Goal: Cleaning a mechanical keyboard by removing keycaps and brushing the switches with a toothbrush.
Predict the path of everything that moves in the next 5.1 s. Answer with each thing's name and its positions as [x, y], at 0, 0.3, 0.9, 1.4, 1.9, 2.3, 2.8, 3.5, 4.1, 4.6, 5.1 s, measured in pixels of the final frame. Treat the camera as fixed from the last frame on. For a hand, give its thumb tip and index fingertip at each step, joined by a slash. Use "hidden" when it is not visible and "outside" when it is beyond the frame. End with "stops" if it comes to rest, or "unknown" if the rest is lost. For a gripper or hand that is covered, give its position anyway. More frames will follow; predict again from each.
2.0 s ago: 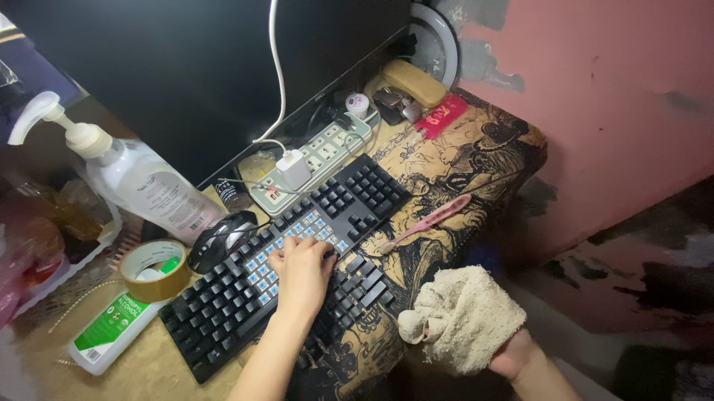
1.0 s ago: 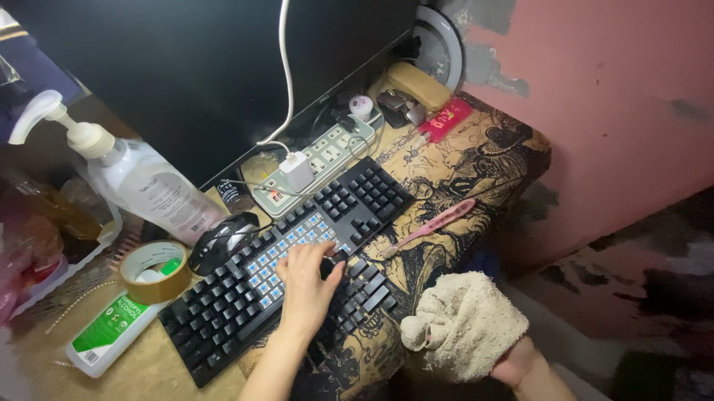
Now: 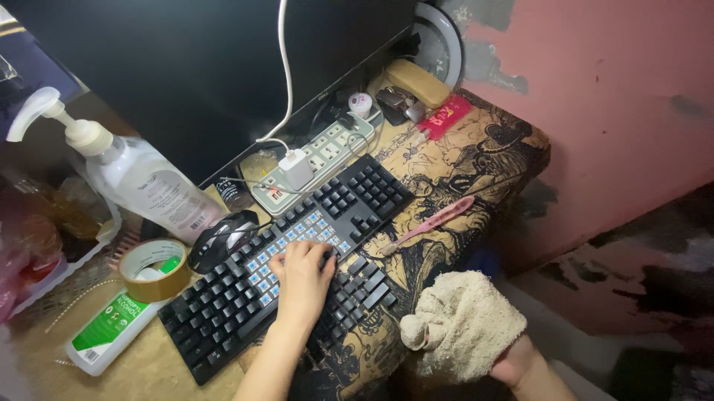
beige cleaning cloth: [465, 325] [464, 325] [462, 322] [461, 321] [458, 319] [456, 316] [456, 316] [462, 322] [480, 329] [469, 331] [468, 331]
left hand: [333, 260]/[328, 251] [333, 262]/[328, 252] [336, 264]/[331, 253] [336, 264]/[326, 252] [333, 263]/[326, 255] [334, 264]/[328, 257] [335, 268]/[326, 248] [349, 285]/[358, 263] [415, 312]/[424, 292] [432, 329]/[420, 293] [420, 323]/[410, 300]
right hand: [484, 297]/[449, 293] [486, 297]/[452, 292] [482, 296]/[449, 291] [482, 295]/[448, 292] [476, 294]/[447, 293] [472, 291]/[441, 291] [472, 289]/[440, 288] [480, 292]/[447, 289] [502, 310]/[469, 303] [451, 339]/[440, 308] [445, 346]/[436, 311]

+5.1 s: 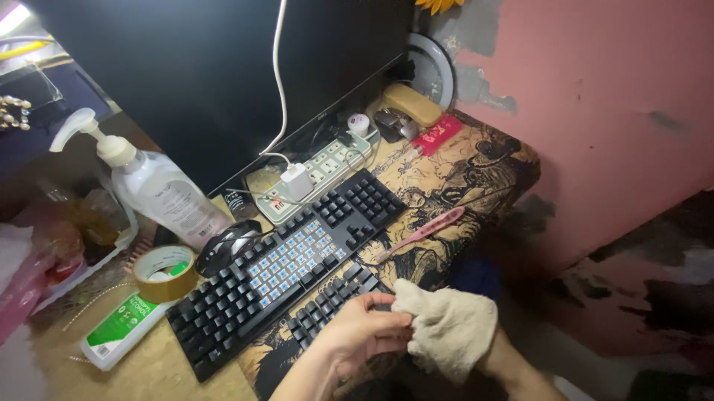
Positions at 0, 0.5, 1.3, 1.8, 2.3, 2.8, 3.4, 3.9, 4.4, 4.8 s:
beige cleaning cloth: [448, 329] [434, 333] [426, 328] [427, 319] [423, 321] [423, 313] [436, 323] [439, 317] [445, 321] [445, 323]
black keycap: hidden hidden hidden hidden hidden [392, 297] [409, 311] [411, 306] [412, 301] [405, 302]
left hand: [402, 319]/[396, 301] [403, 342]/[398, 297] [391, 325]/[376, 279] [394, 328]/[381, 280] [390, 321]/[383, 269] [389, 311]/[373, 274] [404, 314]/[398, 282] [402, 312]/[398, 286] [408, 308]/[405, 274] [408, 315]/[406, 293]
right hand: [426, 342]/[419, 310] [417, 350]/[402, 314] [403, 322]/[392, 307] [407, 310]/[400, 293] [404, 305]/[391, 288] [405, 293]/[388, 286] [434, 300]/[413, 295] [415, 310]/[402, 290] [450, 300]/[428, 297] [446, 298]/[427, 295]

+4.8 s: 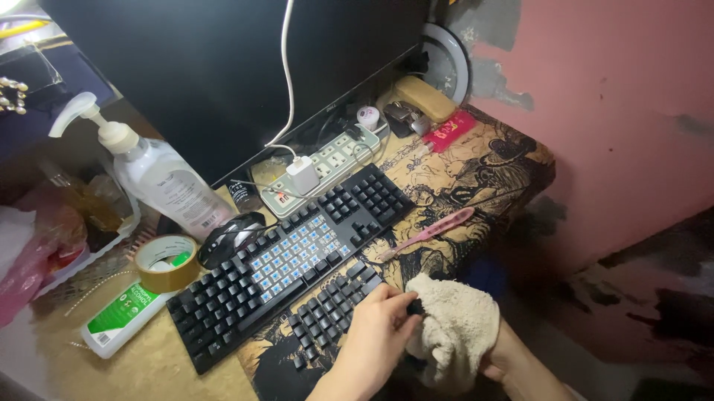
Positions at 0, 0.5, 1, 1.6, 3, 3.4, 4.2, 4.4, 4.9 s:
beige cleaning cloth: [455, 327] [473, 316] [469, 319] [459, 318] [450, 324] stops
black keycap: [415, 306] [339, 253] [342, 251] [344, 251] [342, 253] stops
left hand: [418, 320]/[417, 297] [347, 256]/[339, 244] [348, 257]/[343, 249] [348, 259]/[341, 252] [351, 258]/[344, 248] [352, 260]/[344, 251] [352, 257]/[346, 245] stops
right hand: [457, 302]/[437, 298] [487, 286]/[462, 283] [479, 291]/[456, 288] [472, 292]/[448, 288] [464, 301]/[441, 298] stops

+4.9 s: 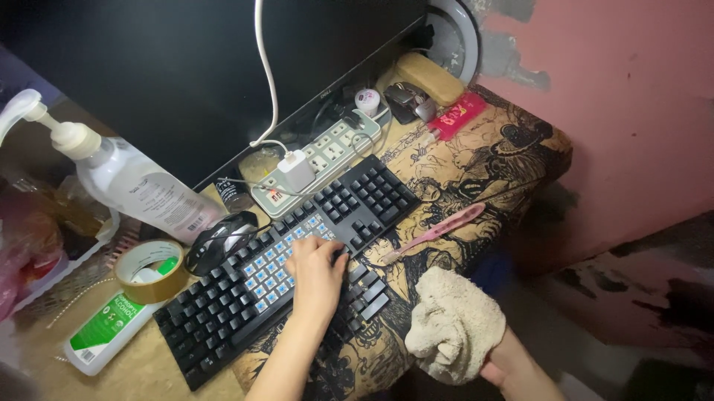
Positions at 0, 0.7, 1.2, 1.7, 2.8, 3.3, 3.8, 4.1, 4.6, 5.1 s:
beige cleaning cloth: [454, 325] [438, 314] [430, 308] [432, 307] [431, 309] [429, 306] [427, 305] [427, 304] [430, 309] [441, 312]
left hand: [347, 257]/[342, 247] [345, 259]/[343, 251] [336, 251]/[330, 242] [347, 261]/[343, 250] [344, 260]/[340, 251] [343, 259]/[338, 250] [343, 260]/[340, 251] [343, 269]/[334, 241] [346, 268]/[341, 250] [350, 307]/[343, 282]
right hand: [467, 303]/[443, 298] [441, 288]/[419, 288] [429, 281]/[414, 278] [439, 278]/[418, 278] [437, 276]/[416, 275] [442, 274]/[418, 274] [440, 272]/[416, 272] [438, 272]/[415, 273] [435, 273]/[413, 272] [444, 288]/[427, 286]

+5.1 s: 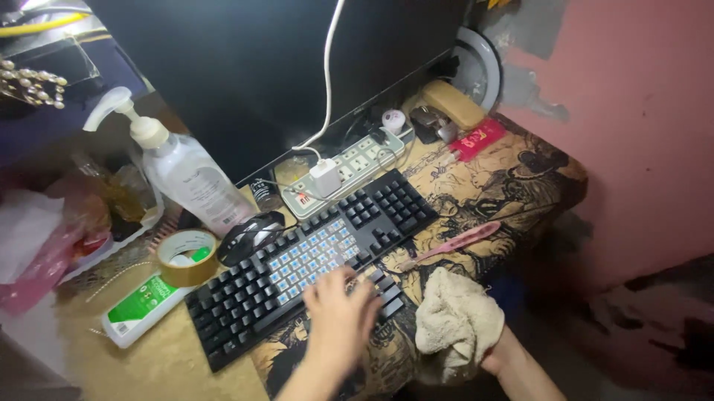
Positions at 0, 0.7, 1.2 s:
beige cleaning cloth: [456, 321] [462, 331] [468, 331]
left hand: [373, 303]/[368, 279] [392, 326]/[389, 310] [395, 328]/[401, 301]
right hand: [460, 298]/[443, 295] [470, 310]/[447, 306] [479, 315]/[457, 310]

